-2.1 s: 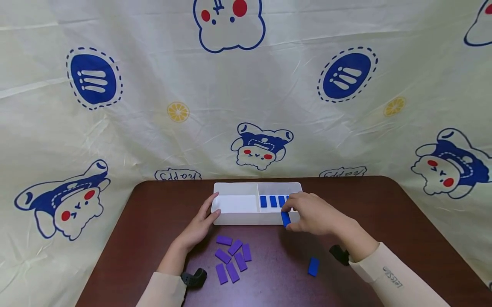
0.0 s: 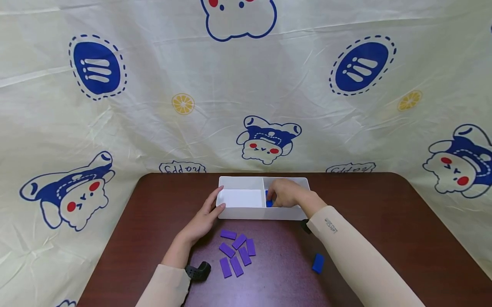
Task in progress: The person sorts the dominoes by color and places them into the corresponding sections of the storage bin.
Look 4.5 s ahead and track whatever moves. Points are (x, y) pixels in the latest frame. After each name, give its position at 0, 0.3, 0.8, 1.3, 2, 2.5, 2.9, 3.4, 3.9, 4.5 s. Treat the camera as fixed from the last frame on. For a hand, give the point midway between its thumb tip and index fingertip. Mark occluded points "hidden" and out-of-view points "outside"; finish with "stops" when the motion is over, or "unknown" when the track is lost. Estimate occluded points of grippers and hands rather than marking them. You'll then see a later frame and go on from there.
right hand: (279, 203) (279, 203) (280, 203) (284, 198) (302, 202) (313, 221) (317, 242) (320, 259) (325, 263) (324, 259)

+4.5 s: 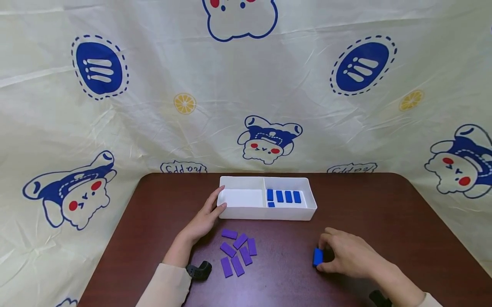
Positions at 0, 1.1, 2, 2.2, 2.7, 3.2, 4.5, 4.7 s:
blue domino: (317, 258) (309, 217) (289, 196) (285, 198) (283, 203) stops
right hand: (325, 259) (316, 219) (298, 197) (294, 199) (293, 204) (293, 205) (292, 198) (294, 194)

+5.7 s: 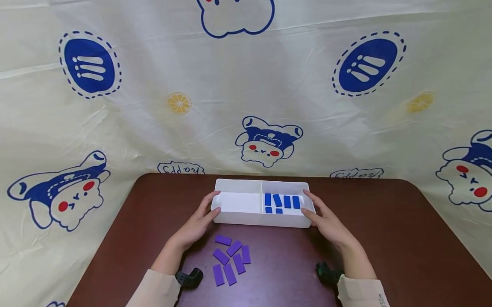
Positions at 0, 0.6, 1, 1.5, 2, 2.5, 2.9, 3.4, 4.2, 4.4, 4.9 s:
purple domino: (223, 240) (223, 240) (223, 240) (223, 240) (223, 240) (223, 240) (223, 240) (223, 237) (215, 237) (215, 237) (211, 234)
left hand: (229, 199) (229, 200) (229, 199) (229, 198) (229, 198) (224, 203) (226, 231) (230, 237) (225, 235) (226, 234) (222, 236)

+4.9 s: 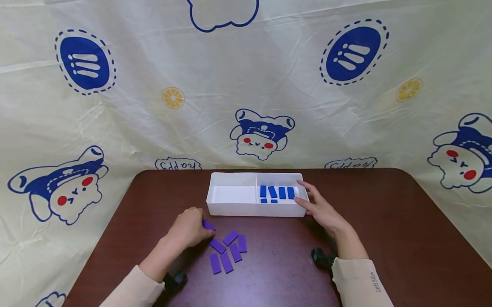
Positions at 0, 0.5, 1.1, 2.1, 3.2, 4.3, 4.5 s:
purple domino: (208, 226) (205, 220) (205, 215) (212, 190) (218, 188) (220, 192) (220, 192)
left hand: (218, 227) (216, 219) (214, 215) (222, 190) (227, 189) stops

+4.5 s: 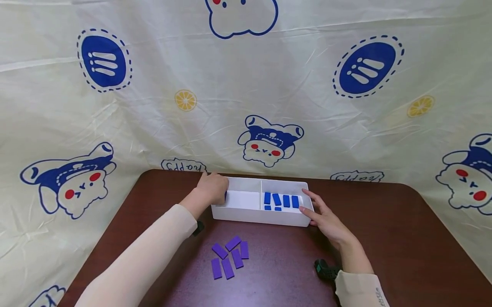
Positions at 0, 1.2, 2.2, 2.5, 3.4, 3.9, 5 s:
purple domino: (220, 252) (220, 252) (220, 252) (220, 252) (220, 252) (219, 249) (217, 240)
left hand: (231, 194) (232, 196) (235, 197) (232, 212) (230, 247) (230, 247) (226, 239)

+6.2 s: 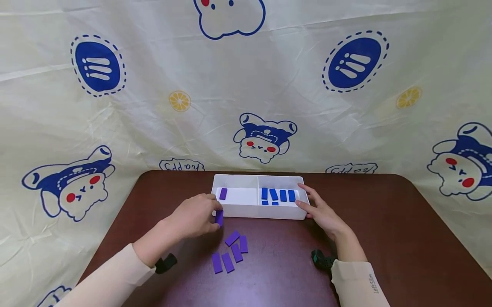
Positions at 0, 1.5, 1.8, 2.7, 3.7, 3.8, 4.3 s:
purple domino: (219, 218) (224, 191) (227, 191) (233, 194) stops
left hand: (229, 218) (235, 193) (236, 195) (242, 193) (242, 190) (242, 193) (240, 217)

